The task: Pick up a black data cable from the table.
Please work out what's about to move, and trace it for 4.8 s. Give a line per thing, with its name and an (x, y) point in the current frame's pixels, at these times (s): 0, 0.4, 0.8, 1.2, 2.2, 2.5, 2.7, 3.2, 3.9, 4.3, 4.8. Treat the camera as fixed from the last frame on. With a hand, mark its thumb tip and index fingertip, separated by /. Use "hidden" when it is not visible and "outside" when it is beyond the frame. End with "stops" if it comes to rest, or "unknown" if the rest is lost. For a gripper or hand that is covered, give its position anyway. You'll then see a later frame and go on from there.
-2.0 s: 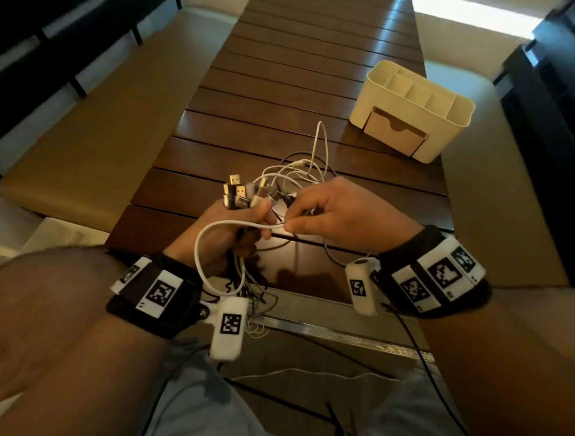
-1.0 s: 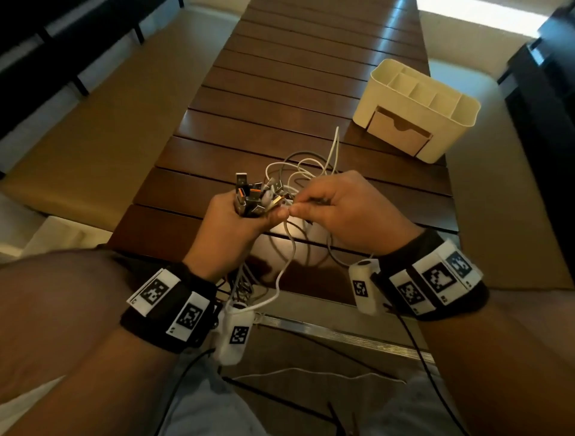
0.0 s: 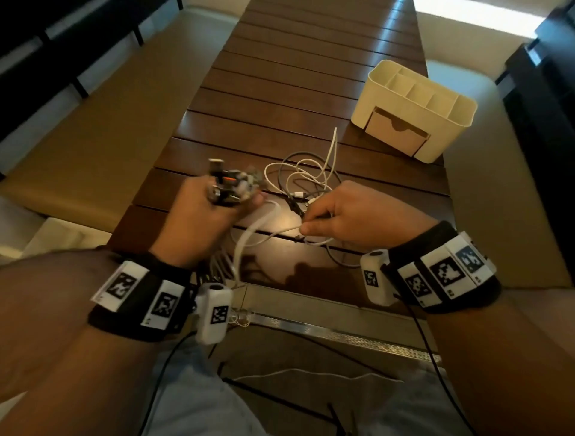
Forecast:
bundle of USB cables: (230, 191) (246, 204) (240, 197) (255, 204) (264, 212) (162, 178) (188, 204) (156, 183) (216, 238) (189, 225) (215, 200)
thick white data cable: (252, 232) (275, 260) (302, 260) (295, 266) (312, 283) (255, 235) (239, 232) (239, 225) (252, 343) (231, 321) hidden
left hand: (263, 199)/(264, 194) (278, 216)/(275, 218) (272, 200)/(276, 206) (284, 210)/(283, 209) (289, 226)/(286, 231) (208, 200)/(189, 198) (222, 234)/(207, 235) (198, 181)/(202, 191) (246, 256)/(246, 256) (222, 227)/(223, 231) (245, 190)/(248, 207)
right hand: (298, 225)/(297, 230) (286, 208)/(289, 216) (300, 195)/(306, 207) (293, 195)/(293, 204) (297, 216)/(295, 222) (329, 207)/(332, 216) (329, 217)/(329, 229) (270, 340)/(264, 337) (265, 290)/(266, 286) (298, 283)/(290, 274) (264, 262)/(257, 261)

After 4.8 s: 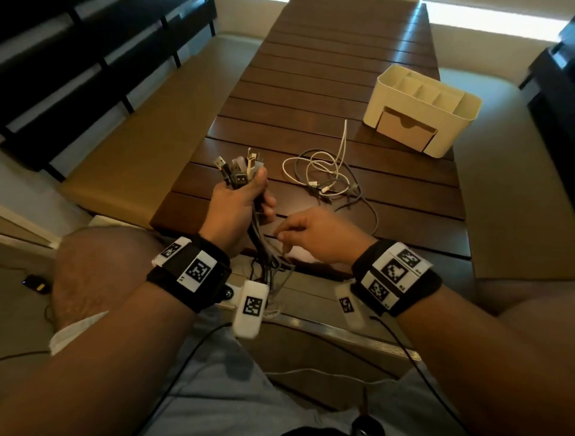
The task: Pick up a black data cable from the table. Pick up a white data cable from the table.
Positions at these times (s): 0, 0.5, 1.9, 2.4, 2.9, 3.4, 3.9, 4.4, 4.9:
bundle of USB cables: (239, 176) (256, 184) (254, 185) (251, 184) (251, 186) (249, 187) (243, 185) (245, 184) (226, 178)
black data cable: (352, 193) (316, 189) (290, 178) (338, 208) (338, 208) (285, 209) (285, 191) (276, 190) (263, 201)
thin white data cable: (322, 170) (322, 170) (306, 160) (313, 159) (313, 159) (313, 159) (313, 159) (321, 160) (319, 160)
left hand: (264, 169)/(266, 183) (277, 182)/(272, 200) (275, 184)/(271, 198) (273, 182)/(270, 193) (271, 183)/(268, 196) (271, 184)/(265, 198) (264, 179)/(259, 194) (271, 182)/(268, 193) (245, 168)/(254, 174)
right hand: (279, 233)/(273, 234) (325, 200)/(328, 198) (312, 175)/(312, 175) (344, 180)/(346, 186) (358, 208)/(363, 207) (291, 216)/(274, 209) (288, 185)/(285, 186) (269, 195)/(272, 207) (267, 204)/(268, 209)

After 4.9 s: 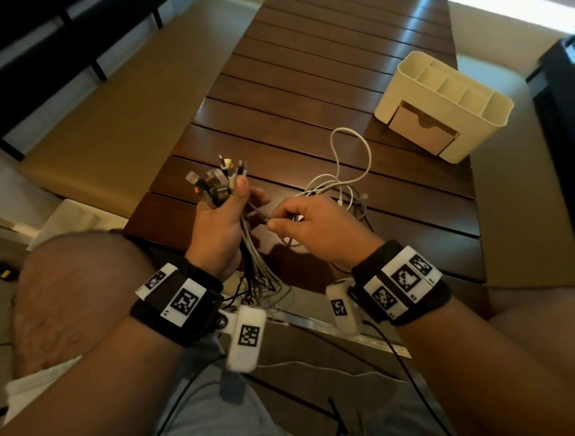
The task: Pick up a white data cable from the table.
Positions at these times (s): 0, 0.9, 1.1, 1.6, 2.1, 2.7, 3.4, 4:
bundle of USB cables: (218, 189) (243, 182) (204, 166) (254, 186) (164, 153) (200, 163) (244, 186) (214, 178)
black data cable: (262, 216) (285, 187) (282, 174) (287, 199) (263, 161) (268, 175) (280, 204) (280, 165)
thin white data cable: (337, 178) (343, 202) (350, 198) (322, 216) (349, 194) (352, 184) (304, 224) (339, 212)
left hand: (242, 178)/(253, 184) (275, 191)/(273, 193) (242, 172)/(240, 179) (277, 192)/(278, 189) (207, 148)/(201, 152) (236, 164)/(230, 167) (267, 189)/(267, 190) (240, 181)/(237, 187)
right hand: (268, 221)/(268, 225) (288, 185)/(289, 188) (313, 178)/(315, 188) (288, 198)/(284, 198) (353, 167)/(350, 169) (288, 196)/(288, 203) (289, 204)/(286, 210) (329, 164)/(321, 169)

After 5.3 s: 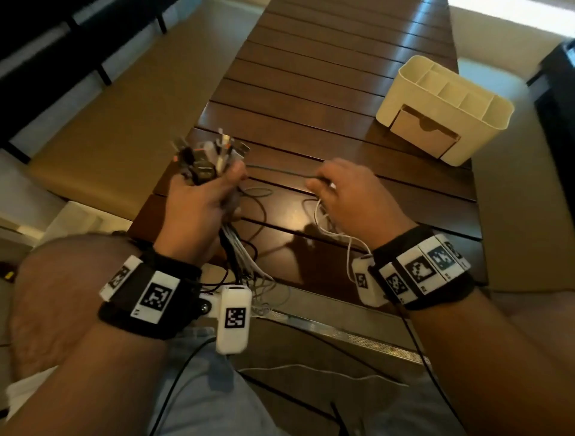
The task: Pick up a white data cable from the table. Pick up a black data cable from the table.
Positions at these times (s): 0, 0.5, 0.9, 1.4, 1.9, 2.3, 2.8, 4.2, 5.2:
bundle of USB cables: (205, 167) (194, 168) (261, 191) (195, 165) (226, 181) (227, 181) (209, 174) (254, 186) (227, 173)
black data cable: (274, 171) (271, 212) (292, 215) (272, 191) (278, 198) (275, 193) (276, 194) (284, 206) (285, 203)
thin white data cable: (332, 229) (348, 230) (314, 224) (349, 204) (327, 171) (323, 206) (325, 203) (332, 234) (333, 213)
left hand: (239, 165)/(236, 170) (221, 164)/(221, 166) (284, 195)/(282, 203) (230, 169)/(228, 170) (256, 193)/(253, 196) (258, 194)/(253, 200) (242, 190)/(240, 194) (281, 183)/(279, 189) (257, 179)/(258, 192)
right hand: (308, 178)/(312, 185) (333, 184)/(328, 188) (290, 185)/(284, 184) (368, 163)/(368, 169) (289, 199)/(287, 200) (306, 176)/(296, 182) (306, 189)/(300, 193) (292, 180)/(292, 184) (315, 183)/(310, 181)

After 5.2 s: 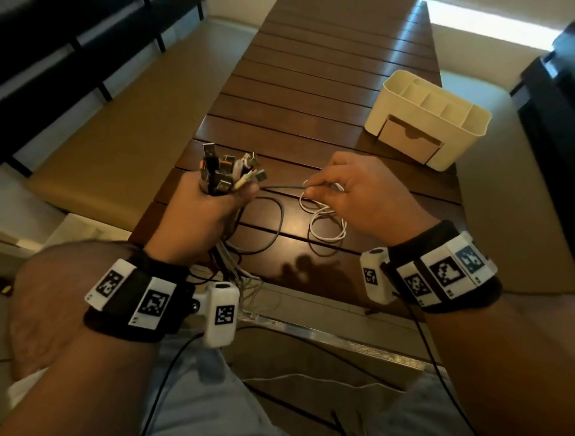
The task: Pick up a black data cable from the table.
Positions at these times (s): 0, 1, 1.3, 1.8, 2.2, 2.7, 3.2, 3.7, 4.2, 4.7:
bundle of USB cables: (225, 178) (242, 222) (206, 200) (212, 185) (236, 190) (236, 197) (248, 207) stops
black data cable: (279, 205) (296, 289) (281, 265) (281, 259) (306, 308) hidden hidden hidden hidden hidden
thin white data cable: (323, 214) (331, 212) (331, 212) (331, 212) (331, 212) (331, 212) (321, 208) (323, 188) (343, 188) (374, 199)
left hand: (252, 183)/(253, 194) (276, 251)/(264, 255) (243, 210)/(247, 226) (257, 186)/(261, 205) (269, 189)/(270, 206) (262, 191)/(264, 207) (270, 205)/(270, 217) (273, 206)/(272, 218) (268, 206)/(271, 217) (267, 205)/(268, 212)
right hand: (306, 186)/(302, 185) (281, 258)/(294, 224) (306, 303)/(314, 300) (261, 338)/(247, 315) (272, 263)/(263, 249) (349, 213)/(352, 221) (335, 209)/(339, 207) (340, 185)/(340, 208) (356, 184)/(360, 189) (307, 235)/(321, 240)

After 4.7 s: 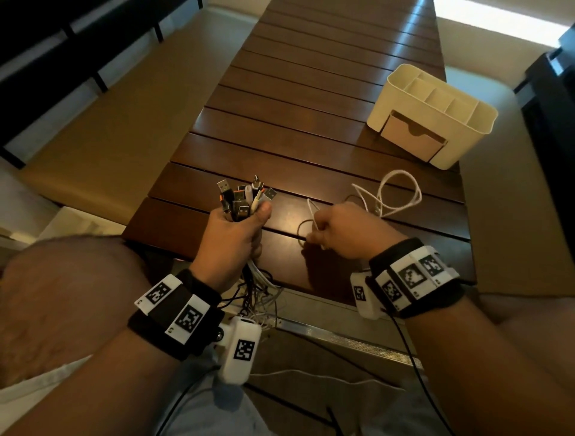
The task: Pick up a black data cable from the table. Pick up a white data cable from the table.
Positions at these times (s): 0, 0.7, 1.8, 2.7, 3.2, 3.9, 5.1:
bundle of USB cables: (242, 206) (241, 203) (244, 198) (216, 148) (259, 133) (223, 87) (222, 117)
thin white data cable: (377, 200) (289, 194) (285, 191) (294, 195) (352, 212) (396, 174) (380, 162)
left hand: (265, 203)/(266, 210) (267, 199)/(271, 207) (272, 194)/(277, 202) (253, 134)/(257, 148) (302, 132)/(298, 148) (274, 104)/(276, 110) (253, 132)/(255, 144)
right hand: (306, 235)/(320, 240) (274, 209)/(291, 207) (274, 206)/(278, 221) (290, 201)/(283, 215) (326, 170)/(316, 178) (362, 167)/(358, 185) (379, 172)/(375, 181)

